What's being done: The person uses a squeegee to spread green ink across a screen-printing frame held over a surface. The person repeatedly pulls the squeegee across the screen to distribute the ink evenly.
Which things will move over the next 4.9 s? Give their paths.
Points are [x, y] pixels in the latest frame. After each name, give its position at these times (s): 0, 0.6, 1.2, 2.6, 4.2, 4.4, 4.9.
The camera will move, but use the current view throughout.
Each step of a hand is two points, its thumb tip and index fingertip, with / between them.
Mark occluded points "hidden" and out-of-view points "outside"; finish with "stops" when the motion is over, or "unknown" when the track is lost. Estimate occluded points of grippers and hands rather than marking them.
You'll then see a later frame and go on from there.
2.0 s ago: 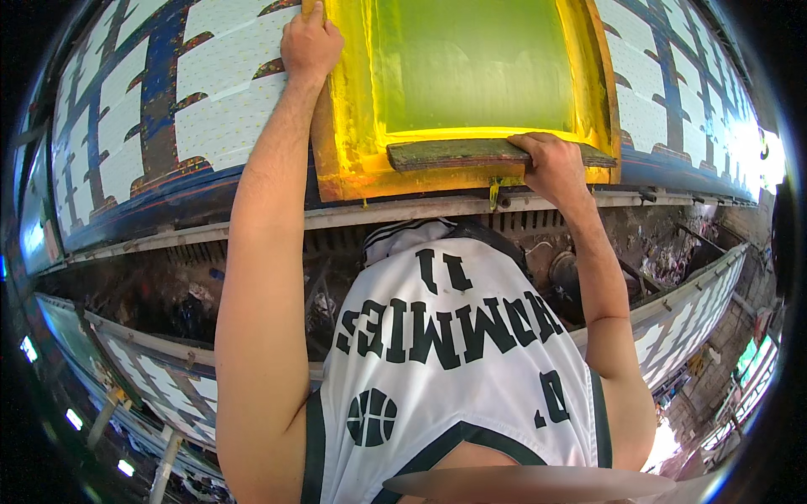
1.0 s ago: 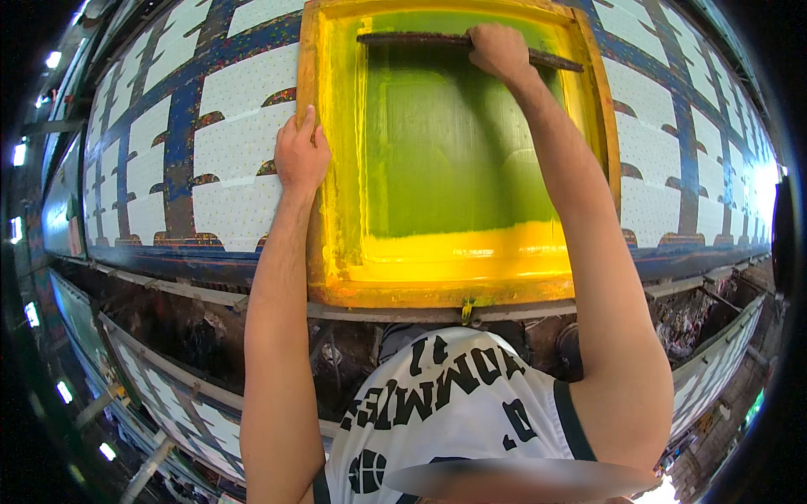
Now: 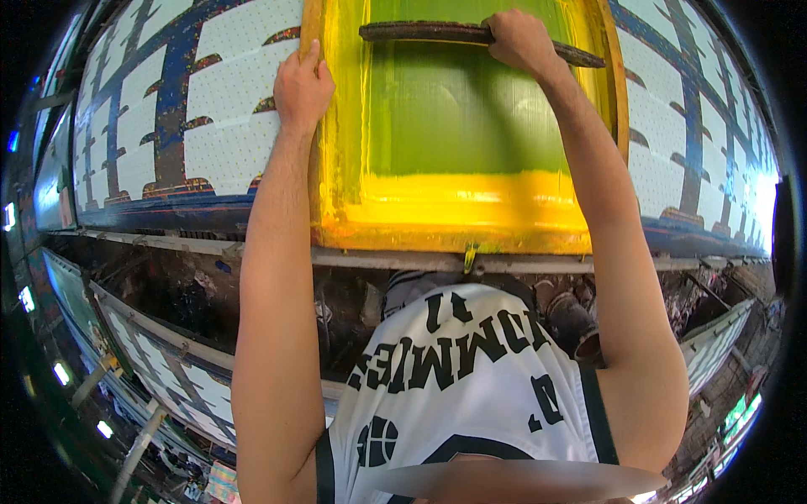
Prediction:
wooden screen-printing frame with yellow-green mesh: [464, 94] [470, 105] [469, 99] [492, 86] [645, 142] [613, 133] [628, 145]
dark wooden squeegee: [479, 37] [481, 194] [470, 224] [477, 232] [639, 237] [647, 238] [640, 230]
left hand: [323, 65]/[316, 43] [332, 57]/[321, 34] [320, 61]/[311, 38] [301, 69]/[292, 48] [536, 76]/[529, 52] [545, 78]/[537, 54] [557, 81]/[550, 56]
right hand: [497, 41]/[495, 35] [500, 208]/[492, 194] [488, 259]/[485, 221] [610, 186]/[625, 166] [689, 206]/[697, 193] [690, 219]/[697, 204] [653, 240]/[648, 220]

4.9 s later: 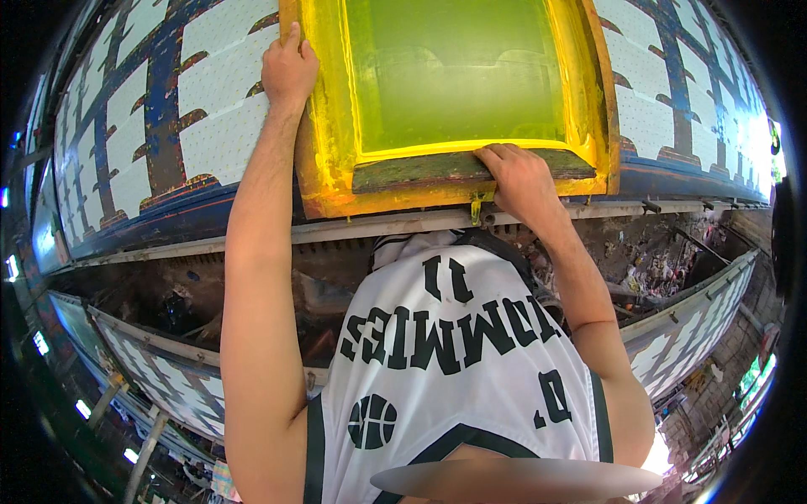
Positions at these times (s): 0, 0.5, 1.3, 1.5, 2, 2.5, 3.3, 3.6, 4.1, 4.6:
wooden screen-printing frame with yellow-green mesh: [454, 69] [459, 66] [449, 53] [444, 54] [444, 57] [445, 54] [455, 60] [456, 68] [457, 64] [469, 56]
dark wooden squeegee: [470, 169] [477, 160] [467, 58] outside outside outside [480, 114] [482, 149] [484, 174] [477, 179]
left hand: [308, 44]/[297, 25] [314, 42]/[303, 22] [309, 46]/[299, 26] [307, 49]/[297, 29] [300, 54]/[291, 31] [302, 53]/[293, 32] [307, 44]/[298, 24] [308, 41]/[300, 22] [303, 45]/[291, 26] [292, 51]/[281, 30]
right hand: [505, 180]/[483, 153] [507, 173]/[493, 145] [484, 70]/[472, 51] [469, 5]/outside outside outside [499, 119]/[489, 106] [506, 159]/[491, 141] [497, 188]/[486, 169] [595, 121]/[609, 106]

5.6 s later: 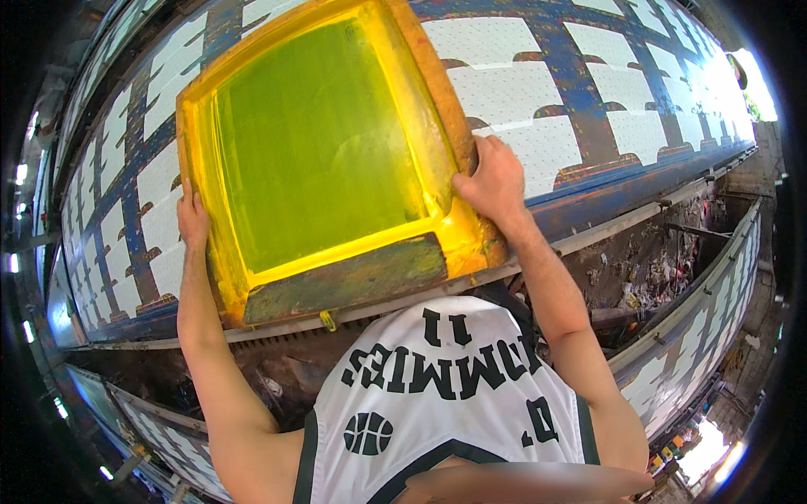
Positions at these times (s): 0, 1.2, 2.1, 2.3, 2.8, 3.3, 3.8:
wooden screen-printing frame with yellow-green mesh: [322, 151] [497, 117] [493, 137] [496, 135] [495, 134] [484, 119] [480, 119]
dark wooden squeegee: [347, 280] [528, 225] [536, 211] [536, 209] [527, 206] [490, 86] [457, 20]
left hand: [198, 195]/[188, 177] [349, 129]/[331, 111] [363, 121]/[345, 102] [366, 119]/[348, 100] [370, 121]/[351, 103] [367, 126]/[349, 107] [359, 130]/[344, 109]
right hand: [466, 172]/[477, 150] [601, 148]/[604, 129] [558, 214]/[542, 197] [559, 213]/[542, 196] [551, 210]/[533, 188] [505, 91]/[495, 81] [466, 22]/[464, 18]

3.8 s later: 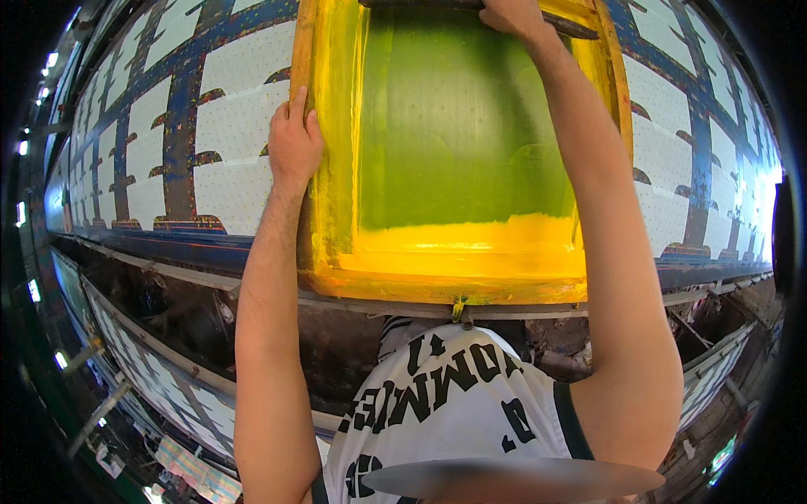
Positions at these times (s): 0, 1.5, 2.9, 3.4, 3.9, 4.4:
wooden screen-printing frame with yellow-green mesh: [460, 132] [468, 147] [485, 139] [484, 132] [491, 128] [575, 137]
dark wooden squeegee: [479, 6] [475, 243] [471, 278] [469, 275] [469, 283] [551, 280]
left hand: [312, 115]/[301, 88] [320, 103]/[308, 80] [304, 113]/[291, 87] [302, 115]/[289, 88] [298, 116]/[285, 89] [363, 90]/[347, 63]
right hand: [489, 11]/[489, 6] [498, 255]/[485, 233] [605, 228]/[627, 206] [592, 228]/[610, 199] [606, 240]/[626, 202] [659, 238]/[675, 209]

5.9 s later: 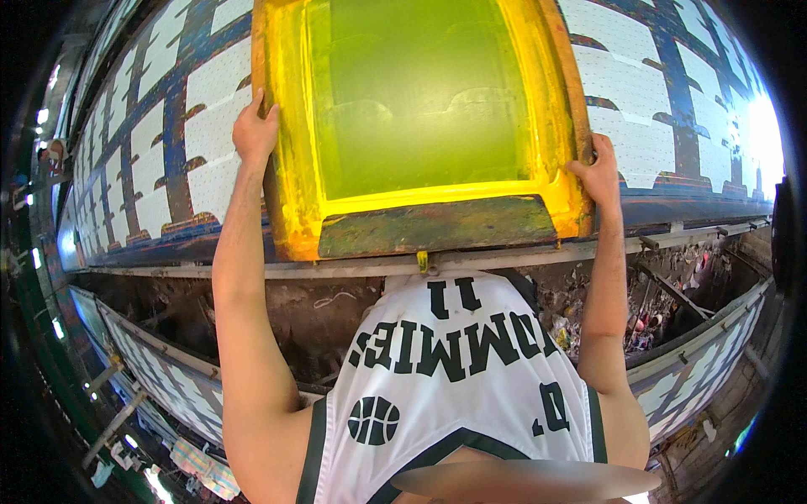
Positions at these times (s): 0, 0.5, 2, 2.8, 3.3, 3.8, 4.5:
dark wooden squeegee: [436, 226] [428, 228] [413, 30] outside [414, 14] [437, 181] [433, 221]
right hand: [573, 162]/[585, 133] [455, 244]/[443, 210] [429, 36]/[420, 24] outside [428, 10]/[432, 6] [461, 184]/[444, 167] [451, 236]/[437, 209]

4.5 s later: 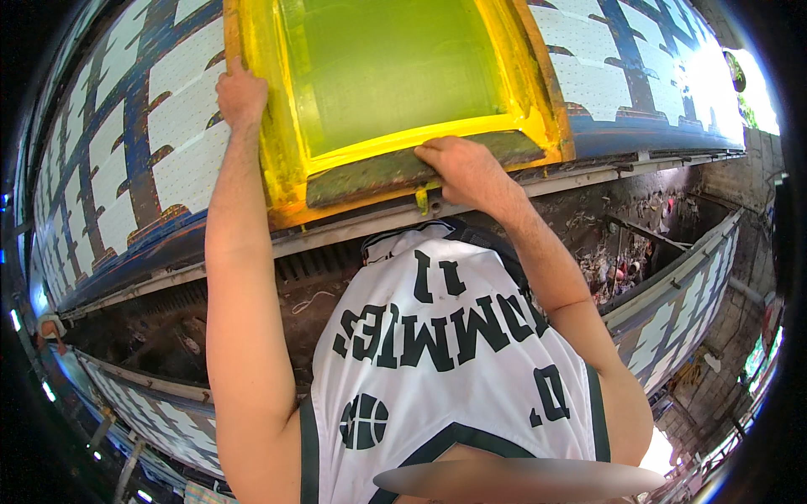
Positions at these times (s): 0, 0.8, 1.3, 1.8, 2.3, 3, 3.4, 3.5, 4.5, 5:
wooden screen-printing frame with yellow-green mesh: [397, 69] [397, 54] [407, 44] [501, 33] [578, 48] [576, 59] [550, 66] [555, 63] [570, 59] [559, 52]
dark wooden squeegee: [422, 165] [423, 177] [422, 182] [527, 150] [602, 146] [597, 147] [615, 141] [612, 139] [594, 112] outside
left hand: [252, 73]/[236, 61] [238, 82]/[224, 69] [228, 86]/[216, 75] [313, 34]/[297, 18] [447, 19]/outside [447, 24]/[431, 6] [456, 22]/[440, 7] [459, 21]/[444, 5] [474, 21]/[459, 5] [469, 27]/[456, 10]
right hand: [443, 177]/[425, 153] [532, 108]/[540, 83] [547, 107]/[553, 73] [614, 98]/[616, 76] [648, 114]/[648, 94] [643, 111]/[647, 94] [626, 154]/[621, 128] [623, 151]/[617, 129] [609, 118]/[600, 97] outside

